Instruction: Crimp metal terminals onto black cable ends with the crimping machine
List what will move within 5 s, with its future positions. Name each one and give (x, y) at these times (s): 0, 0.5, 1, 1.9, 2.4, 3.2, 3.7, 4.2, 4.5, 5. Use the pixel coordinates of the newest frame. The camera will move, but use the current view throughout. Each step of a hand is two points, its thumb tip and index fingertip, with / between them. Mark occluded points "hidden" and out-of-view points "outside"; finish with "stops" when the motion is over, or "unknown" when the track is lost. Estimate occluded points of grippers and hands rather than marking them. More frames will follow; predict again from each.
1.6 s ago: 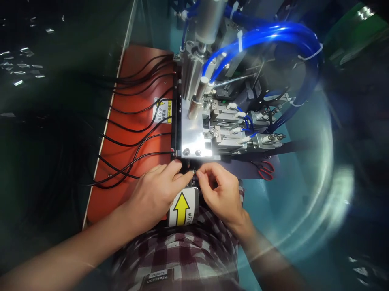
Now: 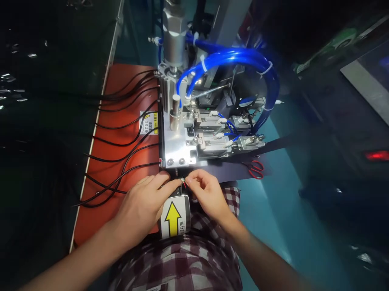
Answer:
left hand: (170, 189)/(179, 182) (169, 187)/(178, 182) (163, 188)/(177, 182) (162, 190)/(176, 183) (164, 190)/(176, 183) (161, 193)/(175, 183) (164, 194)/(177, 182) stops

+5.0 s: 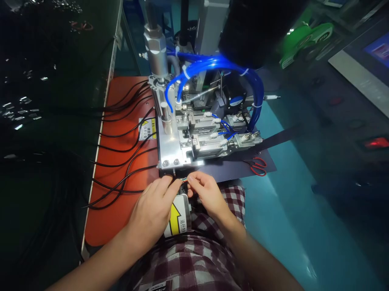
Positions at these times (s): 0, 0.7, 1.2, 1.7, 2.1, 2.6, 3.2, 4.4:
black cable with stripped wire ends: (115, 190) (114, 189) (113, 190) (113, 186) (121, 163) stops
black cable with stripped wire ends: hidden hidden hidden hidden hidden (97, 232) (91, 225) (94, 217)
left hand: (166, 194)/(180, 181) (166, 194)/(180, 181) (146, 210)/(155, 190) (145, 211)/(151, 190) (141, 193)/(147, 175) (79, 263)/(92, 265) (168, 216)/(178, 209) (177, 195)/(175, 200)
right hand: (187, 175)/(188, 183) (183, 177)/(186, 182) (182, 179)/(184, 185) (191, 175)/(186, 182) (195, 186)/(194, 191) unknown

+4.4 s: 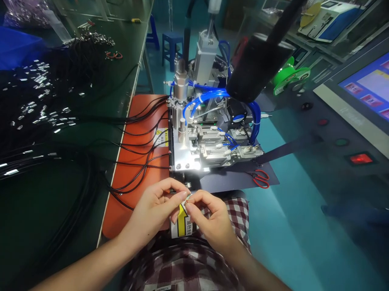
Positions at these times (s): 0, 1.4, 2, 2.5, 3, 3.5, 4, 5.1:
left hand: (190, 191)/(187, 197) (185, 201)/(187, 212) (185, 201)/(187, 210) (188, 201)/(189, 207) (187, 202)/(188, 205) (191, 203)/(188, 209) (188, 200)/(185, 206) (190, 200)/(185, 207)
right hand: (188, 204)/(187, 210) (187, 201)/(187, 200) (186, 206)/(188, 198) (193, 202)/(195, 202) (191, 202)/(192, 206) (193, 200)/(193, 207) (191, 201)/(191, 204) (188, 199)/(189, 205)

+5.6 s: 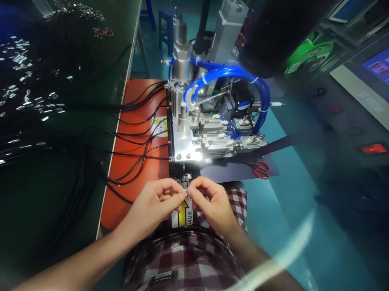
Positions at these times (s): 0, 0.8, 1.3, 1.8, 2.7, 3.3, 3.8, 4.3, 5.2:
black cable with stripped wire ends: (122, 196) (122, 196) (125, 190) (126, 189) stops
left hand: (190, 192)/(185, 201) (191, 193)/(187, 199) (180, 182)/(185, 183) (173, 182)/(186, 175) (175, 182)/(188, 175) (175, 181)/(188, 175) (175, 182)/(188, 175) (178, 181)/(188, 175) (180, 182)/(187, 177)
right hand: (189, 189)/(191, 196) (189, 190)/(192, 196) (197, 177)/(200, 184) (194, 174)/(196, 179) stops

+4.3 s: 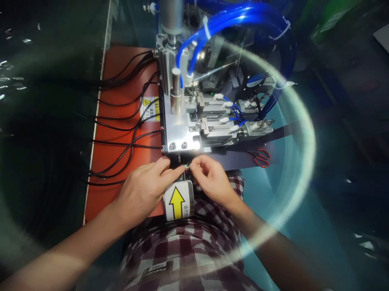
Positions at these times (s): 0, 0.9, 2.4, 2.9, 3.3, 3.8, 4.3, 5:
left hand: (171, 174)/(184, 167) (174, 175)/(182, 169) (172, 175)/(180, 168) (171, 175)/(180, 168) (169, 175)/(180, 170) (169, 175)/(179, 170) (164, 180)/(180, 171) (164, 180)/(182, 169)

